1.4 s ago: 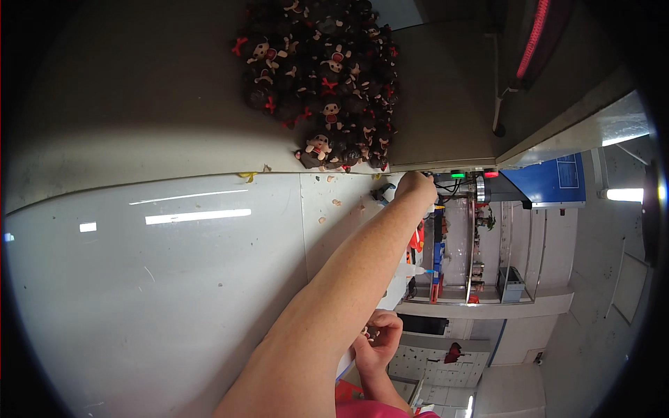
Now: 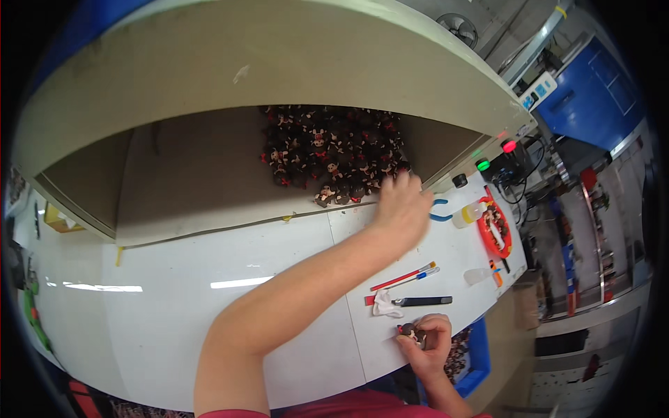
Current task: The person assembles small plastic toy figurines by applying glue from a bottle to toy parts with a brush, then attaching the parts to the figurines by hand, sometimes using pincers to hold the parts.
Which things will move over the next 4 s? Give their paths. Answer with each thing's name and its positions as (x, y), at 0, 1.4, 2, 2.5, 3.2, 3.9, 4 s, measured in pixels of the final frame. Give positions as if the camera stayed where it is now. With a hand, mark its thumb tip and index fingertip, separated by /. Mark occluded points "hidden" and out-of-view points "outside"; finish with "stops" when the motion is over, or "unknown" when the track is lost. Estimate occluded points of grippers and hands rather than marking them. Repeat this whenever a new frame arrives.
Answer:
brown monkey figurine with red bow: (411, 332) (396, 336) (398, 333) (399, 332) (381, 346) stops
left hand: (425, 215)/(421, 200) (350, 113)/(352, 83) (325, 146)/(337, 124) (335, 196)/(339, 159) (392, 354)/(378, 330) stops
right hand: (396, 340)/(422, 328) (382, 344)/(409, 331) (384, 339)/(411, 328) (387, 335)/(412, 324) (375, 352)/(397, 334) stops

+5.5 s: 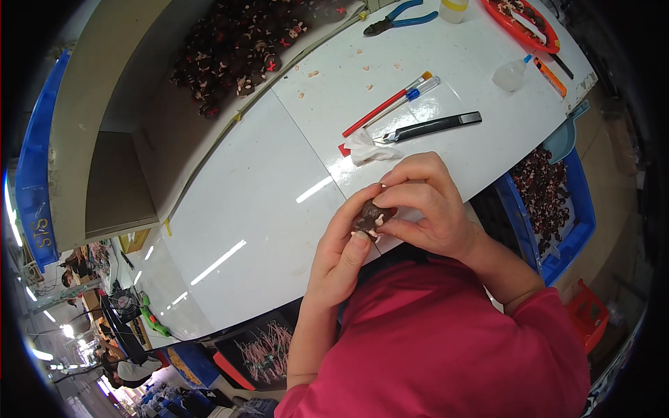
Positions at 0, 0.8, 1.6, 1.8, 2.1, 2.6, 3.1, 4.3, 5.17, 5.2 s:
brown monkey figurine with red bow: (372, 216) (373, 220) (371, 214) (371, 215) (369, 214) (368, 213) (357, 213) (361, 208) (359, 199) (360, 199)
left hand: (366, 238)/(370, 185) (382, 240)/(368, 188) (379, 232)/(366, 188) (379, 232)/(367, 189) (374, 231)/(360, 184) (367, 227)/(363, 185) (333, 224)/(344, 180) (337, 215)/(358, 180) (352, 222)/(342, 173) (354, 222)/(342, 174)
right hand: (379, 226)/(382, 201) (386, 219)/(389, 204) (385, 214)/(387, 203) (384, 213)/(388, 203) (382, 215)/(389, 199) (380, 218)/(390, 204) (373, 232)/(383, 201) (372, 229)/(372, 193) (378, 219)/(377, 200) (378, 220)/(376, 200)

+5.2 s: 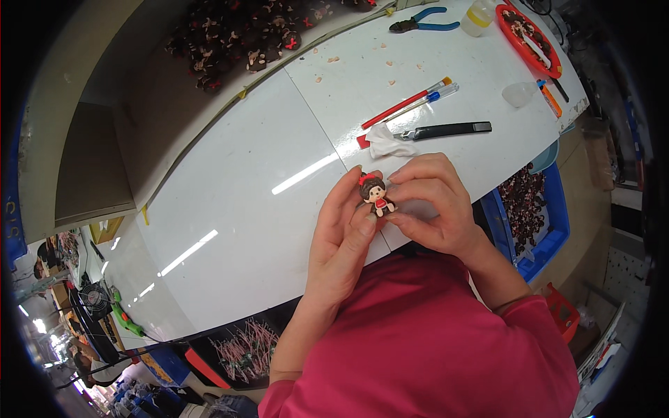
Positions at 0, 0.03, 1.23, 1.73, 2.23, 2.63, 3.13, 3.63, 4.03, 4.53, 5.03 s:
brown monkey figurine with red bow: (375, 194) (376, 195) (373, 203) (381, 198) (384, 206) (405, 178) hidden hidden hidden hidden hidden
left hand: (370, 218)/(355, 166) (372, 218)/(355, 167) (355, 207)/(356, 170) (373, 217)/(372, 178) (396, 218)/(373, 178) (412, 204)/(386, 160) (409, 201)/(400, 178) (292, 193)/(290, 167) (206, 30)/(193, 24) (206, 29)/(193, 23) (338, 208)/(338, 189)
right hand: (391, 216)/(396, 197) (390, 216)/(396, 196) (389, 225)/(396, 196) (387, 217)/(390, 189) (398, 226)/(391, 187) (412, 195)/(406, 160) (547, 162)/(553, 140) (425, 194)/(423, 186) (401, 197)/(401, 190) (401, 203)/(401, 195) (362, 228)/(356, 190)

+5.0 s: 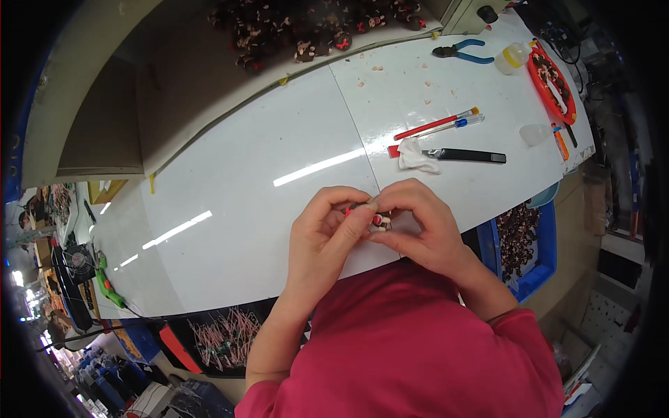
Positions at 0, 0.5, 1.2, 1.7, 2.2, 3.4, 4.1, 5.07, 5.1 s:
left hand: (364, 213)/(365, 195) (361, 219)/(366, 186) (363, 229)/(371, 184) (362, 229)/(361, 185) (355, 222)/(363, 188) (354, 225)/(363, 184) (374, 236)/(368, 193) (369, 223)/(375, 195) (369, 223)/(374, 196)
right hand: (380, 235)/(382, 199) (380, 242)/(390, 208) (378, 242)/(383, 203) (382, 239)/(385, 203) (382, 237)/(386, 204) (381, 235)/(387, 222) (382, 236)/(389, 213) (386, 244)/(398, 218) (385, 244)/(398, 217)

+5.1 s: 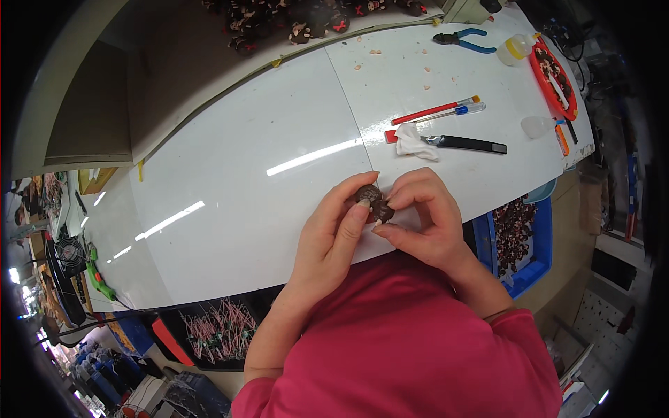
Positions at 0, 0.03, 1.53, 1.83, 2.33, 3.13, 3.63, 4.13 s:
brown monkey figurine with red bow: (374, 203) (374, 203) (371, 225) (370, 229) (368, 228) (364, 233) (346, 232) (354, 237)
small screwdriver with clear and blue handle: (453, 113) (453, 113) (453, 113) (453, 113) (453, 113) (453, 113) (448, 112) (465, 198)
left hand: (363, 207)/(369, 179) (362, 207)/(369, 179) (378, 244)/(374, 196) (383, 241)/(377, 193) (363, 246)/(379, 205) (382, 248)/(371, 211) (373, 239)/(358, 213) (387, 250)/(369, 216)
right hand: (380, 231)/(394, 202) (380, 230)/(394, 202) (373, 224)/(373, 200) (372, 221)/(369, 210) (400, 219)/(383, 205) (496, 156)/(494, 147) (463, 114)/(459, 106) (491, 212)/(478, 194)

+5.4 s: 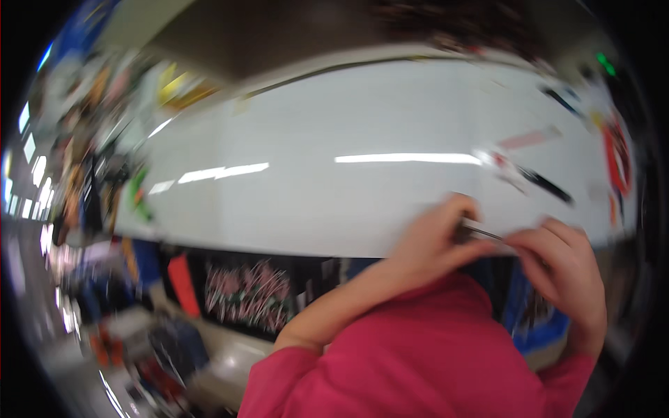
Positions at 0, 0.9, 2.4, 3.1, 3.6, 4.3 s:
brown monkey figurine with red bow: (461, 230) (489, 226) (452, 235) (441, 227) (449, 226) (451, 239)
small screwdriver with clear and blue handle: (506, 240) (527, 234) (516, 250) (498, 242) (508, 244) (495, 259)
left hand: (490, 248)/(477, 218) (511, 245)/(489, 217) (478, 257)/(465, 218) (461, 239)/(456, 213) (471, 247)/(461, 220) (477, 258)/(458, 224)
right hand: (531, 257)/(523, 244) (547, 231)/(539, 227) (518, 266)/(515, 256) (495, 263)/(499, 251) (508, 259)/(511, 251) (490, 272)/(490, 265)

